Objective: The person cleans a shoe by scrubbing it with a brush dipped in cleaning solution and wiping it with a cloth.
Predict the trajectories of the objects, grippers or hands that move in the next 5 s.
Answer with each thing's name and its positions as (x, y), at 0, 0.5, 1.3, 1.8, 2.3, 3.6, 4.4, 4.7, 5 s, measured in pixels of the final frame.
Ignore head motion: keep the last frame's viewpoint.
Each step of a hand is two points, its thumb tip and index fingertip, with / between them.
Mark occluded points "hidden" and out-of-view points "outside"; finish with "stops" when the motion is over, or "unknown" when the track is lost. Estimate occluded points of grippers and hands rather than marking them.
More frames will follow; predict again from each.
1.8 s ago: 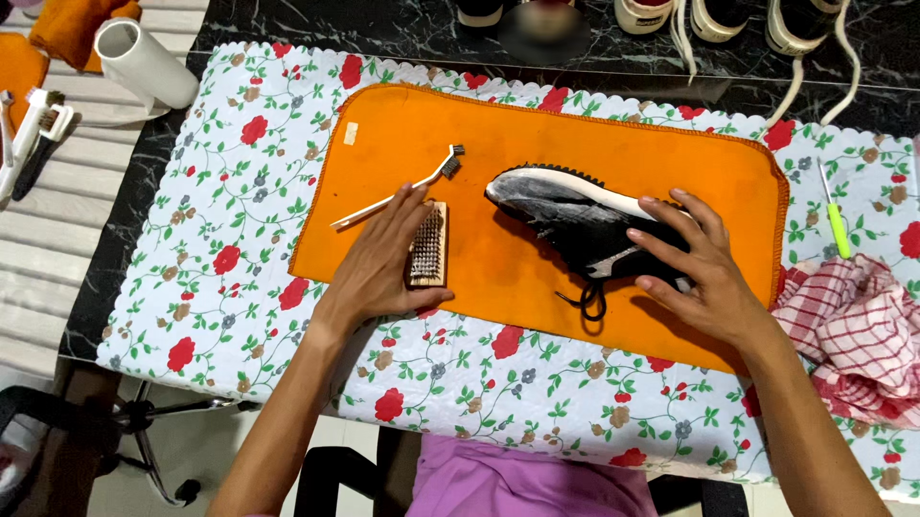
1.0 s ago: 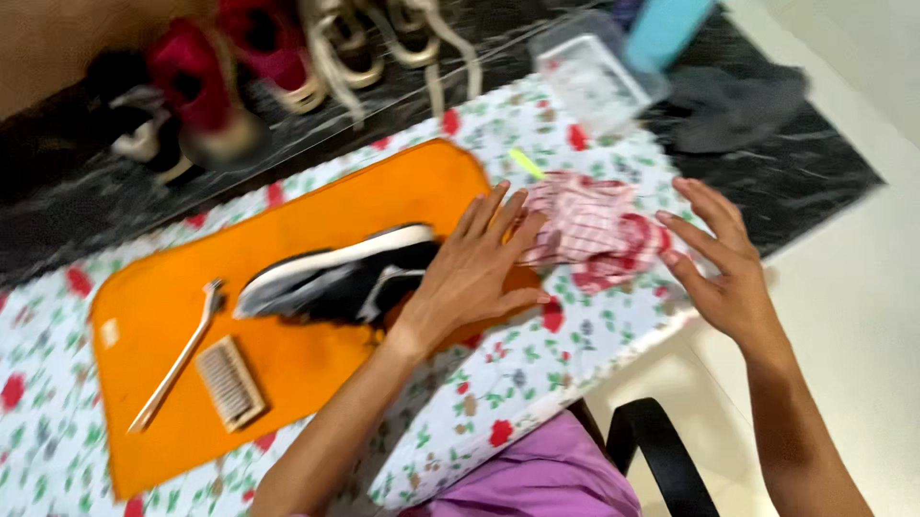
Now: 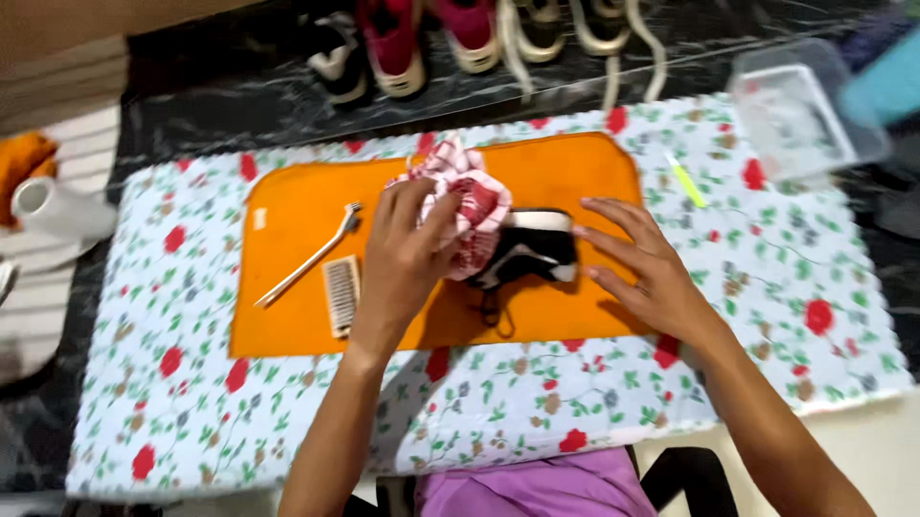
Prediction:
black sneaker with white sole and grey logo: (506, 247) (489, 254) (482, 250) stops
red and white checked cloth: (457, 205) (447, 223) (401, 201) (363, 196) (361, 212) (336, 196) (343, 198) (362, 208) (389, 230)
left hand: (458, 230)/(457, 197) (467, 262)/(465, 232) (422, 226)/(415, 210) (384, 213)/(383, 197) (376, 220)/(367, 209) (328, 220)/(307, 184) (365, 229)/(362, 190) (371, 237)/(376, 223) (393, 262)/(406, 248)
right hand: (583, 265)/(572, 229) (527, 274)/(513, 231) (530, 272)/(514, 230) stops

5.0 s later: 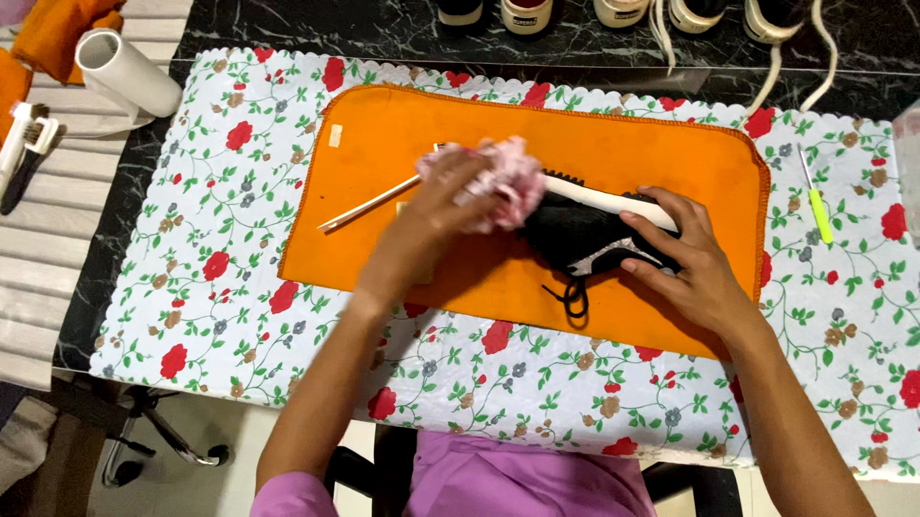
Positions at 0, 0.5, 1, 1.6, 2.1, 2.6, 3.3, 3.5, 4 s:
black sneaker with white sole and grey logo: (581, 224) (579, 220) (581, 223) (587, 238) (599, 242) (594, 235) (579, 225) stops
red and white checked cloth: (489, 182) (464, 161) (478, 167) (553, 181) (549, 192) (538, 187) (481, 148) (448, 138) (460, 126)
left hand: (480, 217)/(500, 206) (465, 191)/(475, 182) (437, 177)/(487, 179) (539, 213)/(612, 187) (594, 225)/(599, 225) (582, 225)/(595, 213) (512, 190)/(524, 176) (477, 169)/(486, 162) (481, 163)/(494, 147)

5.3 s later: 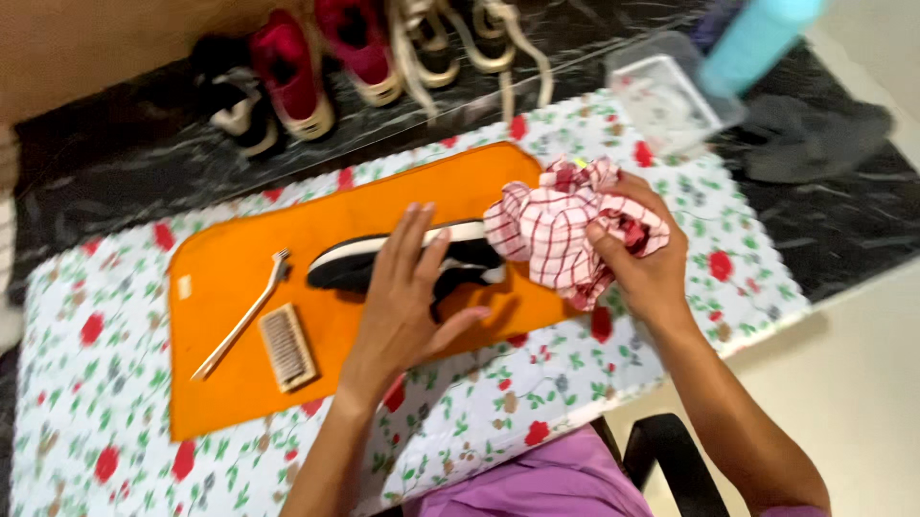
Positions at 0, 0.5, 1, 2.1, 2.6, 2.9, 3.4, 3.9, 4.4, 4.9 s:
black sneaker with white sole and grey logo: (408, 260) (408, 260) (408, 260) (428, 254) (438, 261) (437, 263) (436, 268) (430, 265) (434, 257) (422, 261)
red and white checked cloth: (575, 230) (712, 212) (689, 242) stops
left hand: (494, 310)/(452, 231) (506, 314)/(485, 239) (434, 313)/(404, 257) (371, 309)/(323, 258) (377, 320)/(338, 262) (381, 326)/(341, 265) (384, 329)/(340, 266) (384, 328)/(330, 258) (375, 312)/(328, 256) (373, 314)/(302, 257)
right hand: (590, 227)/(611, 189) (652, 270)/(651, 229) (599, 274)/(603, 222) (515, 244)/(516, 233) (506, 251)/(510, 238) (510, 247)/(513, 238) (505, 261)/(498, 233) (497, 259)/(481, 227) (495, 283)/(496, 223) (482, 278)/(473, 203)

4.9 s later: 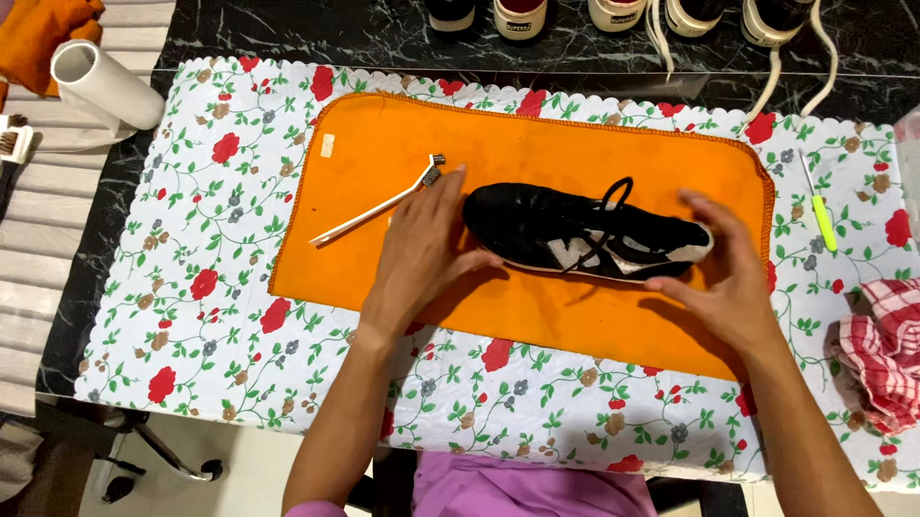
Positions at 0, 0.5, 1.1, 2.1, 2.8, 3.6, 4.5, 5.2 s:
black sneaker with white sole and grey logo: (586, 234) (582, 232) (603, 241) (599, 238) (618, 241) (618, 241) (618, 241) (594, 238)
wooden block scrub brush: (402, 245) (402, 245) (402, 245) (409, 241) (582, 123) (896, 145) (892, 103) (509, 238)
left hand: (506, 264)/(463, 172) (508, 270)/(480, 187) (537, 306)/(508, 227) (424, 264)/(377, 221) (558, 153)/(588, 91) (877, 188)/(888, 205) (814, 93)/outside (535, 288)/(549, 237)
right hand: (648, 284)/(688, 198) (593, 250)/(611, 190) (617, 229)/(613, 213) (651, 245)/(663, 205) (812, 295)/(862, 253) outside (753, 328)/(784, 266) (603, 244)/(616, 194)

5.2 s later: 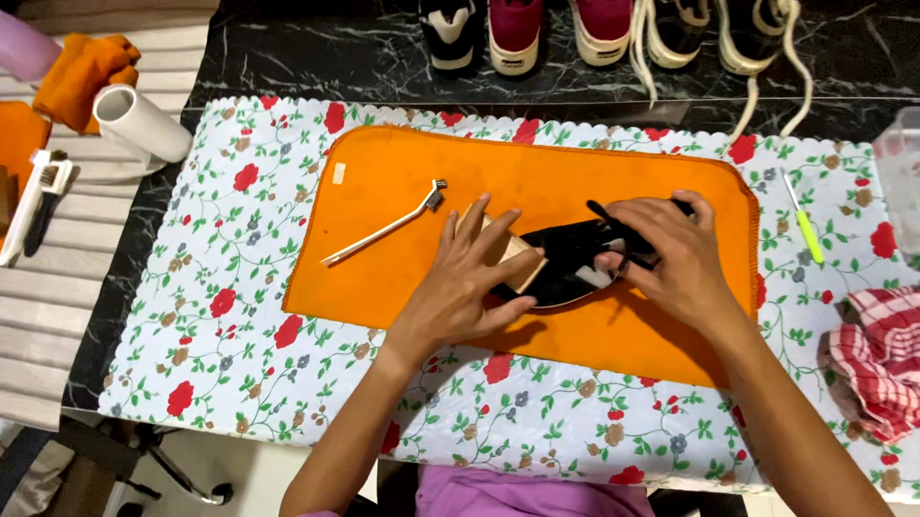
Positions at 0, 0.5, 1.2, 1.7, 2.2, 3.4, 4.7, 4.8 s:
wooden block scrub brush: (509, 256) (513, 259) (507, 256) (509, 258) (519, 261) (459, 226) (527, 307) (502, 282)
left hand: (534, 303)/(546, 254) (543, 297)/(526, 232) (539, 295)/(521, 238) (539, 297)/(521, 239) (546, 307)/(543, 247) (492, 254)/(478, 211) (553, 344)/(554, 303) (523, 305)/(520, 274)
right hand: (599, 260)/(609, 213) (595, 268)/(573, 241) (622, 303)/(583, 228) (604, 264)/(587, 236) (598, 249)/(586, 233) stops

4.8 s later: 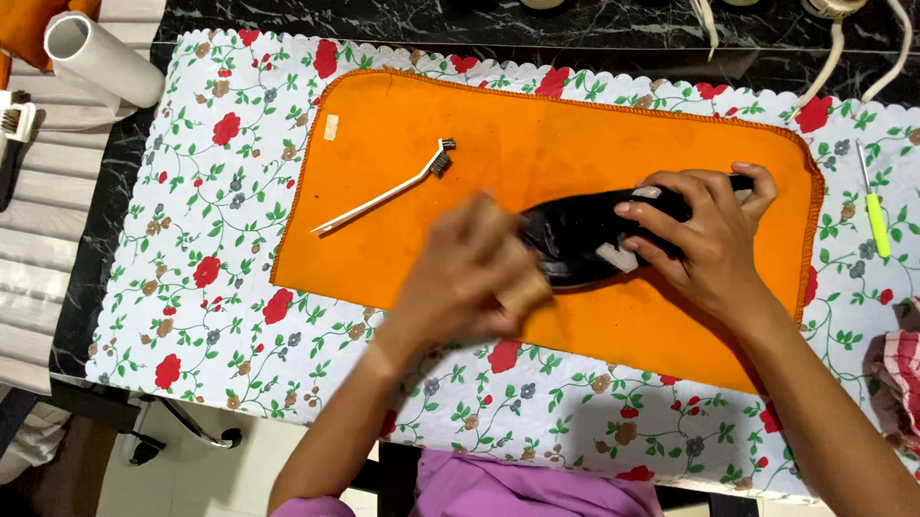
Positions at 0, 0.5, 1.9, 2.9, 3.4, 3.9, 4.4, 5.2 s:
black sneaker with white sole and grey logo: (621, 234) (621, 234) (625, 226) (635, 223) (646, 223) (641, 221) (643, 219) (616, 232)
wooden block scrub brush: (512, 266) (494, 243) (579, 250) (605, 247) (621, 242) (616, 239) (615, 238) (491, 162)
left hand: (534, 292)/(533, 258) (527, 274)/(517, 239) (597, 311)/(613, 257) (626, 322)/(646, 249) (636, 318)/(660, 242) (641, 309)/(653, 235) (642, 306)/(652, 235) (537, 199)/(515, 141)
right hand: (623, 229)/(618, 206) (621, 228)/(618, 205) (624, 230)/(620, 202) (632, 232)/(641, 189) (650, 225)/(642, 190) (652, 225)/(642, 191) (650, 221)/(644, 188) (619, 232)/(637, 190)

